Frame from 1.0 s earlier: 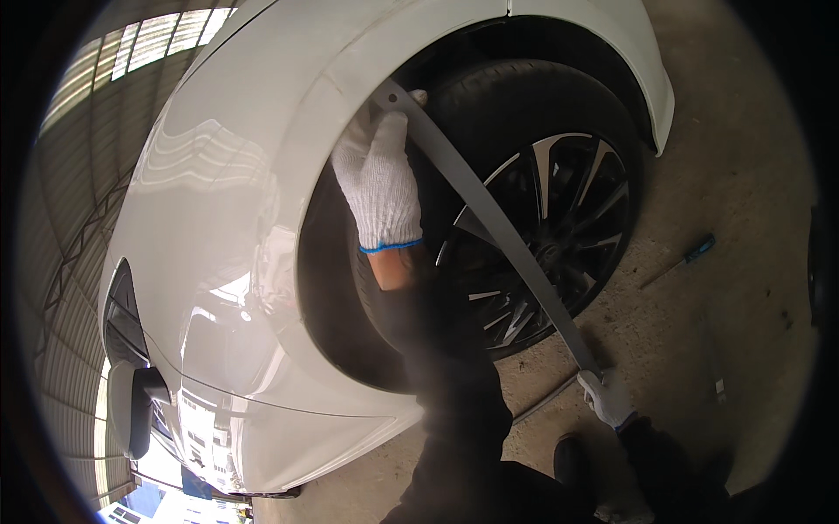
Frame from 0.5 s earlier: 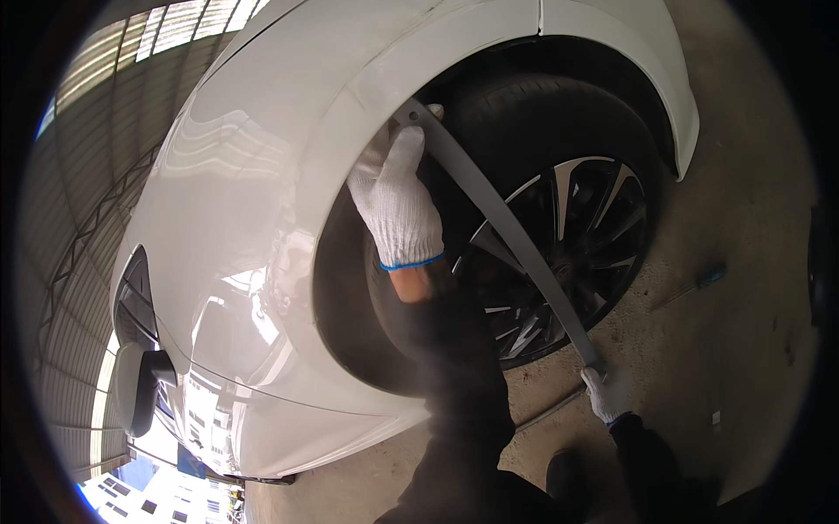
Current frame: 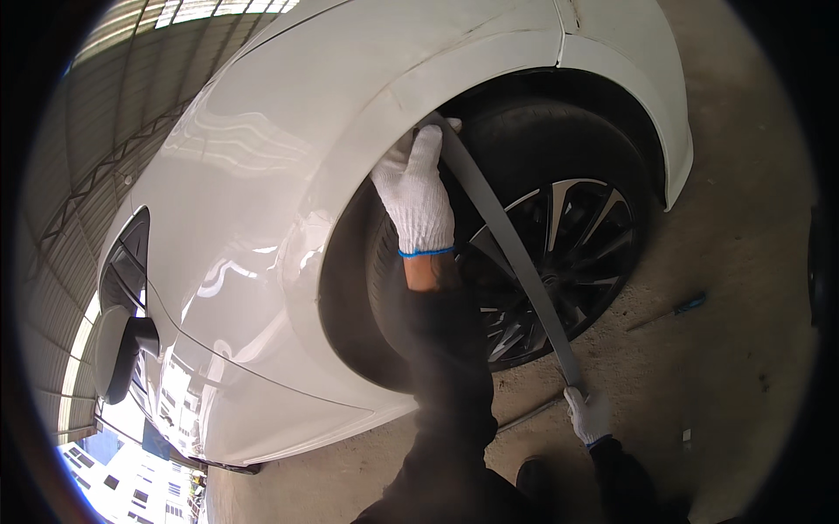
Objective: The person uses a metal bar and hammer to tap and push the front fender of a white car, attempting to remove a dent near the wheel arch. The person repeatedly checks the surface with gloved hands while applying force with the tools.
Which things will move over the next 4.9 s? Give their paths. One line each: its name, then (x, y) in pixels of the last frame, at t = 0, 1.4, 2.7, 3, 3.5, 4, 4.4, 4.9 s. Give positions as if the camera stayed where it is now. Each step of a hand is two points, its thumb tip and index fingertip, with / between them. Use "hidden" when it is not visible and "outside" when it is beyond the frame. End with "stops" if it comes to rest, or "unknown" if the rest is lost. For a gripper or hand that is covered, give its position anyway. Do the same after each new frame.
long flat gray metal bar: (516, 252) (443, 290) (465, 266) (476, 265) (476, 259) (479, 265) (470, 259) (457, 257)
left hand: (433, 132)/(423, 107) (454, 179)/(447, 128) (415, 155)/(406, 117) (417, 160)/(396, 113) (422, 169)/(395, 107) (428, 163)/(406, 105) stops
right hand: (564, 387)/(564, 398) (528, 439)/(535, 447) (525, 421)/(534, 438) (525, 417)/(533, 431) (538, 393)/(541, 403) (512, 413)/(518, 422) (503, 412)/(507, 423) (487, 413)/(489, 425)

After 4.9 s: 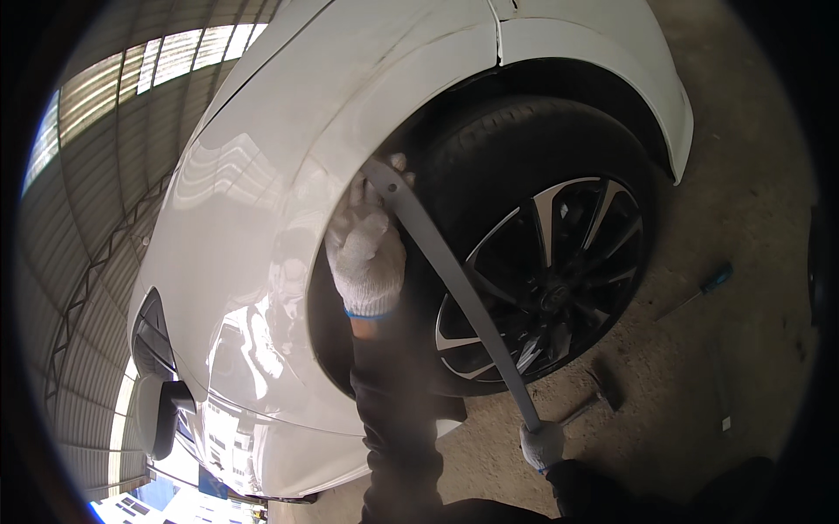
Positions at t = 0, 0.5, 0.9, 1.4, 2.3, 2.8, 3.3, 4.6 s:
long flat gray metal bar: (459, 284) (455, 302) (461, 301) (466, 292) (468, 291) (463, 293) stops
left hand: (381, 220)/(357, 147) (371, 217)/(355, 157) (368, 210)/(351, 151) (368, 224)/(350, 156) (385, 211)/(367, 149) (386, 201)/(375, 150) (388, 223)/(371, 154) (397, 218)/(379, 154)
right hand: (522, 425)/(526, 437) (524, 429)/(532, 441) (525, 429)/(532, 441) (531, 408)/(540, 424) (531, 421)/(542, 435) (529, 423)/(538, 439) (530, 408)/(536, 420) (521, 417)/(530, 430)

